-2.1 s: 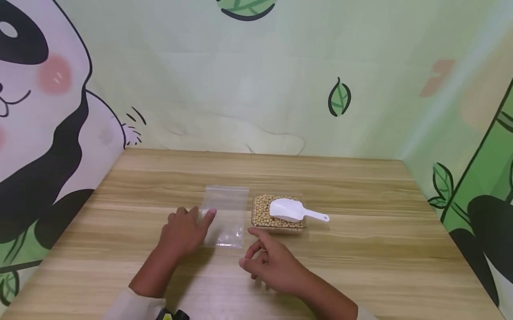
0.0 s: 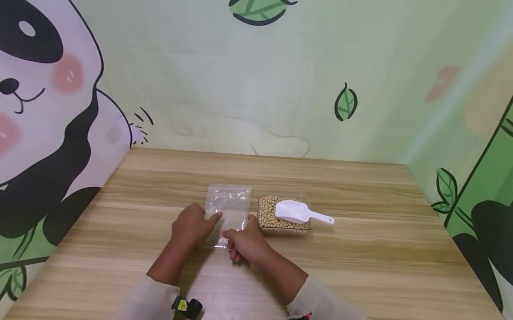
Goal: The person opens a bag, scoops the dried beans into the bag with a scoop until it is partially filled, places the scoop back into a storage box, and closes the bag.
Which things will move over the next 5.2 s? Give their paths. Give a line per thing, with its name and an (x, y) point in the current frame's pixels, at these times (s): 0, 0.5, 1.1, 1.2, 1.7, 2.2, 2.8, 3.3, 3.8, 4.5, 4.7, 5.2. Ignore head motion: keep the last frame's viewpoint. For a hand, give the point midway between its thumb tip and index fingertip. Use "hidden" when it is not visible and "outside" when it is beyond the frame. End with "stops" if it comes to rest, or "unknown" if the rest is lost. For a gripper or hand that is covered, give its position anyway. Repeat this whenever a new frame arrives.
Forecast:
clear plastic zip bag: (226, 216) (223, 216) (218, 218) (218, 219) (217, 217) (218, 213) (223, 208) (228, 213) (235, 223) (252, 243) (254, 248) (256, 261)
left hand: (212, 211) (207, 208) (202, 205) (203, 206) (203, 205) (205, 203) (209, 203) (213, 204) (222, 215) (250, 227) (255, 227) (265, 235)
right hand: (236, 218) (232, 220) (230, 222) (229, 224) (229, 223) (233, 216) (239, 212) (241, 222) (251, 239) (254, 273) (255, 280) (253, 289)

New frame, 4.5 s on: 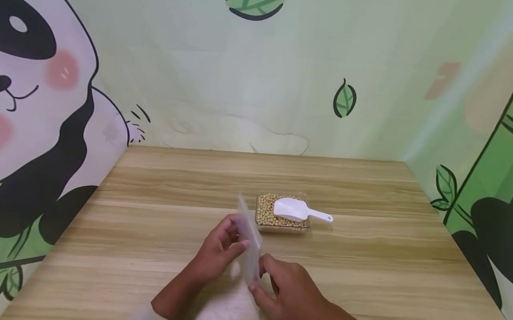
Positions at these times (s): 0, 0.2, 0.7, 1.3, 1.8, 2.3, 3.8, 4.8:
clear plastic zip bag: (250, 242) (252, 247) (254, 259) (263, 263) (275, 265) (274, 267) (283, 271) (282, 278)
left hand: (248, 226) (253, 225) (263, 234) (266, 238) (268, 257) (273, 250) (281, 259) (273, 267)
right hand: (252, 272) (253, 279) (251, 288) (258, 272) (272, 266) (269, 270) (284, 266) (285, 265)

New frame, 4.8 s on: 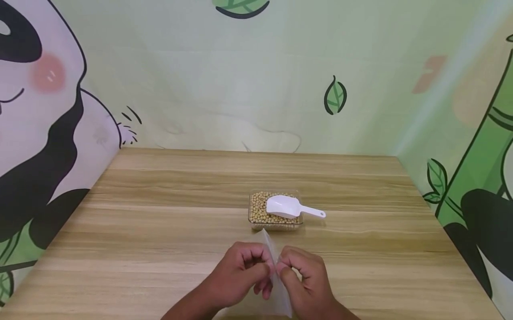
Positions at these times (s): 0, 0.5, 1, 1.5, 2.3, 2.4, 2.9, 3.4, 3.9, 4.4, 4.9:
clear plastic zip bag: (274, 276) (274, 275) (273, 275) (275, 257) (272, 259) (272, 258) (269, 256) (268, 253) (271, 251) stops
left hand: (265, 265) (263, 265) (262, 264) (247, 253) (252, 255) (253, 256) (255, 257) (265, 243) stops
right hand: (276, 262) (277, 263) (276, 263) (296, 245) (287, 252) (286, 251) (283, 247) (286, 243) (287, 238) (275, 245) (281, 243)

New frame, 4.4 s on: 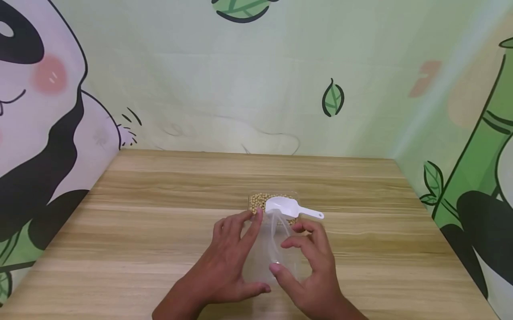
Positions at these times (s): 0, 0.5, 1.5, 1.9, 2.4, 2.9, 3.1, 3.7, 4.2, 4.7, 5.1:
clear plastic zip bag: (269, 250) (269, 248) (268, 246) (267, 247) (267, 249) (265, 248) (255, 241) (230, 218) (227, 208) stops
left hand: (263, 243) (262, 243) (261, 238) (261, 240) (260, 242) (258, 246) (250, 239) (227, 212) (226, 202) stops
right hand: (273, 245) (280, 243) (292, 229) (288, 230) (289, 230) (287, 229) (290, 225) (296, 222) (315, 210) (324, 207) (311, 209)

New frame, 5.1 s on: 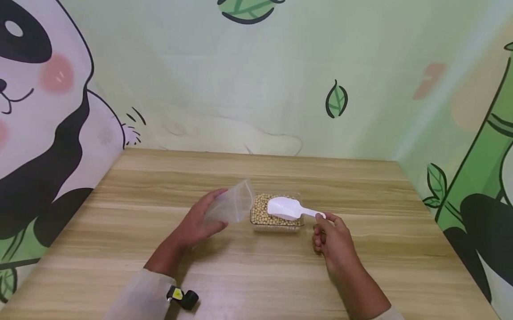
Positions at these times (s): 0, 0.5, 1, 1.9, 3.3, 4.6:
white plastic scoop: (292, 210) (290, 209) (292, 208) (296, 201) (304, 204) (294, 207)
right hand: (313, 210) (310, 211) (311, 207) (310, 186) (316, 193) (311, 199)

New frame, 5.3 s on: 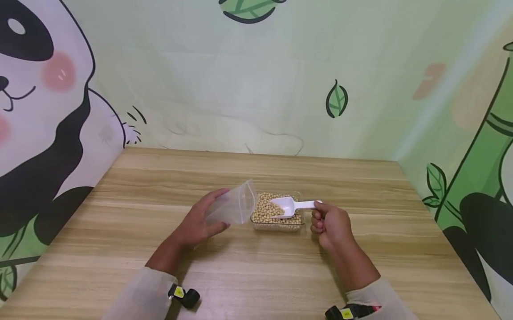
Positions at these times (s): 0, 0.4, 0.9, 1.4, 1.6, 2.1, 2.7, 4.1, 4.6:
white plastic scoop: (290, 207) (292, 206) (292, 202) (294, 197) (291, 196) (280, 197) (273, 199) (286, 190) (299, 189)
right hand: (310, 201) (311, 201) (313, 198) (316, 195) (315, 194) (306, 195) (299, 197) (310, 194) (315, 192)

